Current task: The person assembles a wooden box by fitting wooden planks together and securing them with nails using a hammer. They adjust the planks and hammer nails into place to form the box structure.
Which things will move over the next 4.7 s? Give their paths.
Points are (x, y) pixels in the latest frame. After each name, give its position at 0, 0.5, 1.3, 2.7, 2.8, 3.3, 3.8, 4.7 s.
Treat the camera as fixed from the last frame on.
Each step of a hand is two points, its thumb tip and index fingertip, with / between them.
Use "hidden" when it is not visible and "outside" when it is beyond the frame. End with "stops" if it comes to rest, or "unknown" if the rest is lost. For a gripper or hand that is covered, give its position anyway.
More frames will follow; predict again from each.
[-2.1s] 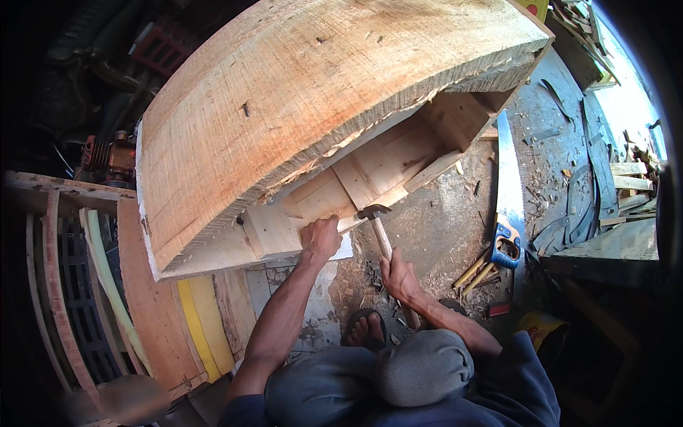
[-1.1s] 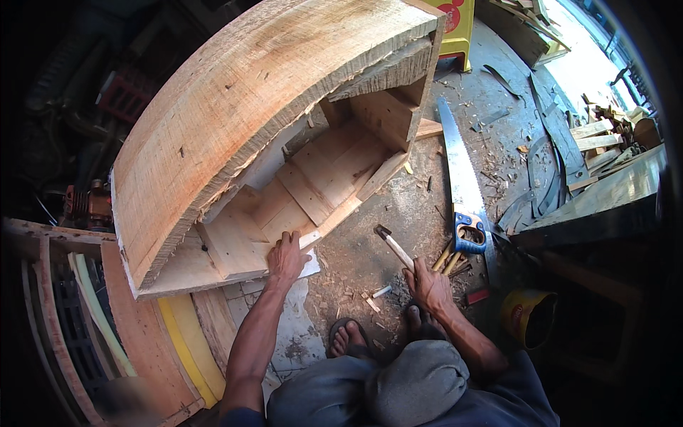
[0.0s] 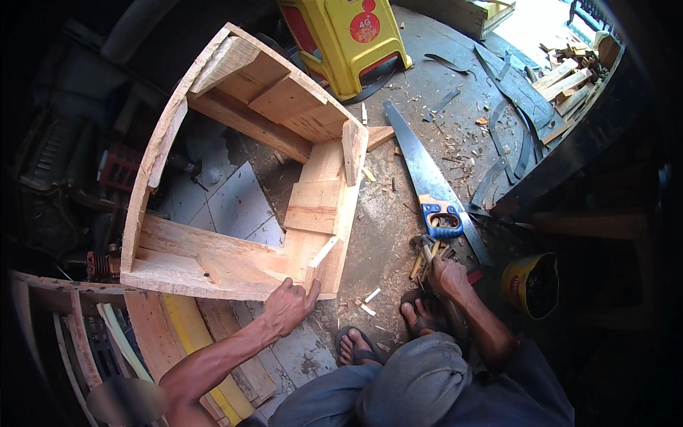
wooden box frame: (245, 176) (260, 226) (283, 229) (286, 232) (289, 228) (301, 226) (306, 218) (232, 254)
left hand: (299, 301)/(314, 279) (313, 307)/(290, 259) (291, 258)/(289, 255) (340, 264)/(330, 256) (347, 242)/(338, 238) (336, 211)/(330, 212) (356, 241)/(319, 209) (172, 272)/(174, 286)
right hand: (433, 271)/(437, 263) (442, 277)/(446, 270) (548, 295)/(552, 287) (524, 280)/(527, 275) (523, 279)/(526, 274) (538, 286)/(540, 283) (532, 281)/(533, 279) (549, 280)/(551, 275)

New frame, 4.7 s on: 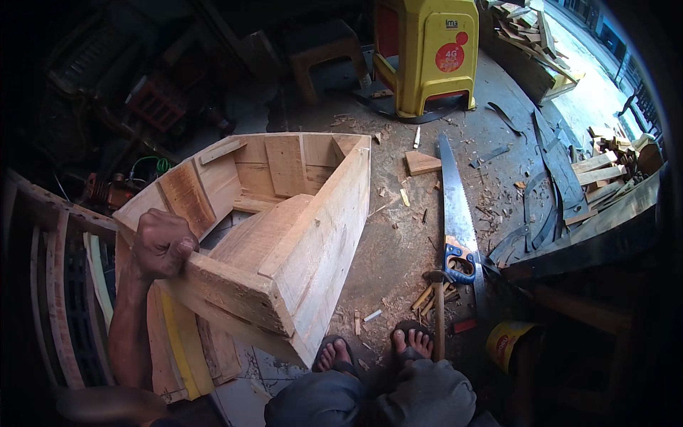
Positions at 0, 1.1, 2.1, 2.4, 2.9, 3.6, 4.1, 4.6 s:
wooden box frame: (261, 235) (307, 145) (323, 133) (323, 133) (295, 144) (298, 145) (288, 148) (286, 150)
claw hammer with wooden handle: (439, 315) (439, 315) (447, 304) (448, 301) (531, 39) hidden (501, 123) hidden
metal nail: hidden (448, 231) (340, 109) (360, 130) (358, 135) (374, 156) (374, 156) hidden
left hand: (196, 237)/(188, 250) (401, 121)/(359, 128) (356, 131)/(348, 141) (378, 152)/(363, 153) (376, 156)/(362, 150) (312, 169)/(298, 108) (320, 166)/(278, 99) (286, 167)/(242, 106)
right hand: (529, 346)/(532, 341) (446, 238)/(445, 228) (437, 318)/(452, 308) (443, 323)/(450, 314) (550, 194)/(550, 91) (644, 136)/(616, 89) (583, 228)/(591, 158) unknown

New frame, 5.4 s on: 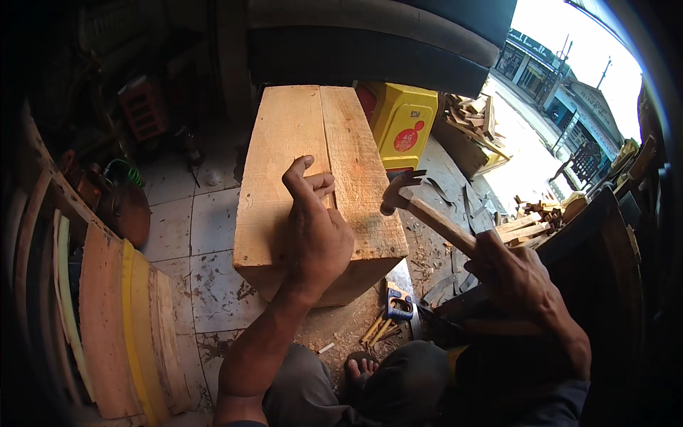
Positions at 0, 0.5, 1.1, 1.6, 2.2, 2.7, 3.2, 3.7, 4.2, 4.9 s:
wooden box frame: (318, 192) (298, 193) (280, 198) (285, 197) (268, 201) (285, 201) (268, 199) (260, 201) (287, 195) (257, 252)
claw hammer with wooden handle: (443, 226) (439, 264) (477, 216) (566, 198) (400, 187) (314, 269) hidden hidden hidden hidden
left hand: (317, 210)/(310, 161) (299, 210)/(297, 164) (280, 201)/(266, 166) (224, 189)/(205, 181) (209, 191)/(213, 181) (220, 188)/(226, 178) (189, 185)/(201, 171) (177, 181)/(184, 179) (331, 287)/(325, 216) (262, 346)/(223, 283)
right hand: (471, 259)/(482, 246) (463, 300)/(475, 281) (452, 286)/(467, 266) (458, 268)/(458, 252) (390, 275)/(406, 254) (365, 296)/(379, 276) (387, 381)/(387, 385) (333, 310)/(341, 283) (307, 298)/(311, 280) (319, 271)/(312, 243)

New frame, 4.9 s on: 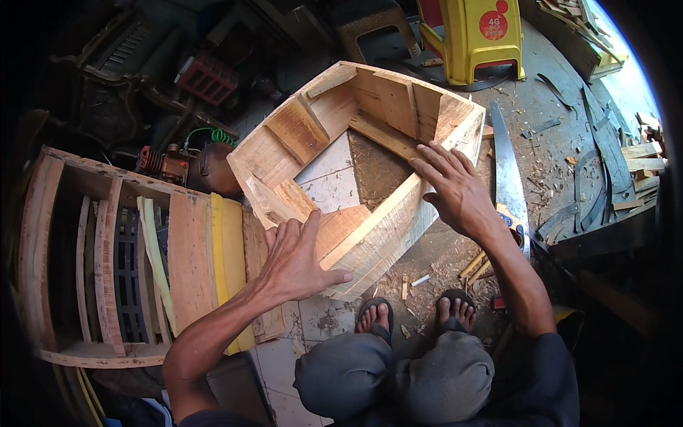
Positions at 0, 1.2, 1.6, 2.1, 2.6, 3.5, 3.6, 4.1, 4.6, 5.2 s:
wooden box frame: (352, 176) (366, 168) (347, 131) (324, 100) (353, 91) (342, 96) (335, 99) (320, 105) (316, 107) (395, 109)
claw hammer with wooden handle: hidden (502, 337) (502, 337) (502, 337) (505, 298) (467, 211) (464, 224) (427, 261) (446, 243) (445, 305)
left hand: (345, 280)/(312, 212) (405, 203)/(388, 190) (286, 72)/(314, 77) (282, 76)/(305, 72) (334, 73)/(348, 75) (326, 69)/(337, 70) (323, 76)/(335, 77) (332, 71)/(346, 63) (336, 73)/(353, 69) (284, 80)/(310, 78)
right hand: (427, 196)/(414, 160) (444, 303)/(458, 301) (443, 302)/(456, 300) (449, 304)/(459, 301) (499, 316)/(511, 301) (453, 225)/(465, 224) (455, 246)/(471, 219) (438, 283)/(445, 269) (450, 272)/(461, 260) (531, 316)/(532, 312)

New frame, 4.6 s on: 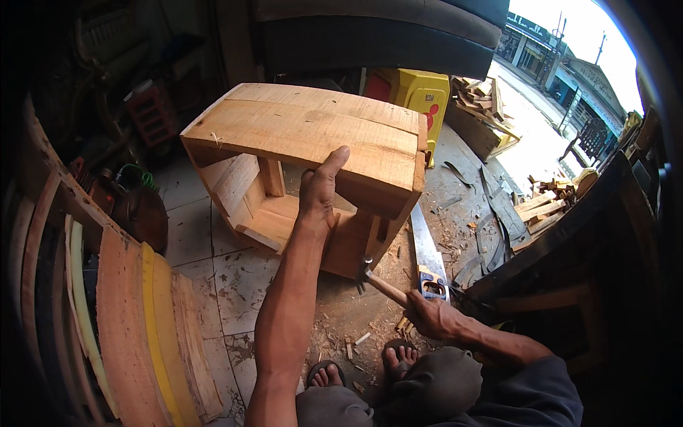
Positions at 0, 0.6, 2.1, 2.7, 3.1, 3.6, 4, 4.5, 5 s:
wooden box frame: (309, 171) (367, 185) (342, 157) (342, 157) (344, 159) (322, 159) (329, 164) (314, 166) (305, 167)
claw hammer with wooden handle: (395, 295) (386, 357) (386, 357) (374, 354) (469, 260) (457, 142) (499, 99) (604, 52) (466, 187)
metal nail: hidden hidden (415, 280) (393, 137) (401, 147) (397, 153) (402, 171) stops
left hand: (348, 146)/(343, 146) (297, 137)/(297, 143) (406, 297)/(411, 280) (378, 149)/(365, 149) (403, 157)/(391, 159) (403, 163)/(387, 163) (348, 160)/(326, 163) (346, 147)/(325, 143) (337, 147)/(319, 143)
right hand: (406, 315)/(411, 304) (473, 336)/(471, 334) (415, 291)/(420, 272) (387, 368)/(389, 355) (478, 296)/(478, 279) (494, 191)/(481, 148) (529, 146)/(521, 117) (583, 88)/(563, 94) (488, 188)/(499, 190)

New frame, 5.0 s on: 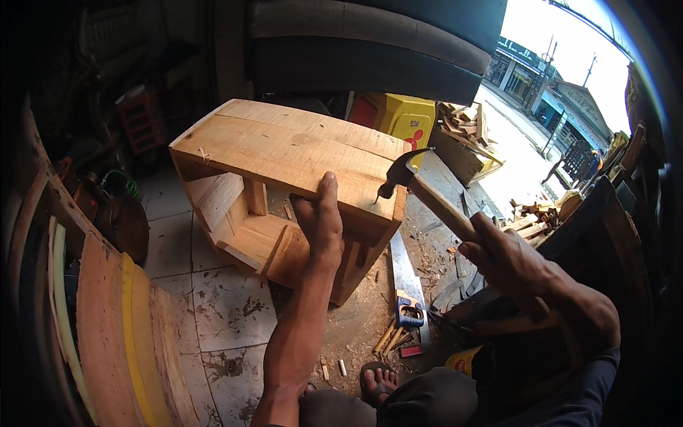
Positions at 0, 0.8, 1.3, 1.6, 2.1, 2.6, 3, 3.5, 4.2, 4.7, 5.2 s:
wooden box frame: (297, 190) (294, 190) (320, 190) (310, 191) (311, 193) (317, 186) (327, 186) (318, 189) (319, 195) (302, 208) (292, 249)
claw hammer with wooden handle: (454, 219) (518, 151) (498, 166) (469, 184) (449, 220) (533, 237) (432, 299) (422, 289) (418, 316) (425, 337) (428, 345)
left hand: (329, 173)/(312, 168) (343, 176)/(328, 174) (357, 171)/(338, 165) (341, 172)/(321, 169) (338, 174)/(321, 176) (334, 164)/(320, 164) (318, 165)/(307, 167) (313, 172)/(306, 172) (289, 178)/(308, 172) (275, 144)/(283, 168) (300, 294)/(275, 310)
right hand: (475, 221)/(487, 221) (556, 188)/(545, 195) (562, 168)/(556, 177) (498, 229)/(505, 226) (473, 248)/(490, 246) (506, 270)/(499, 266) (394, 305)/(387, 306) (398, 307)/(394, 306) (408, 330)/(407, 331) (420, 352)/(428, 351) (426, 367)/(435, 362)

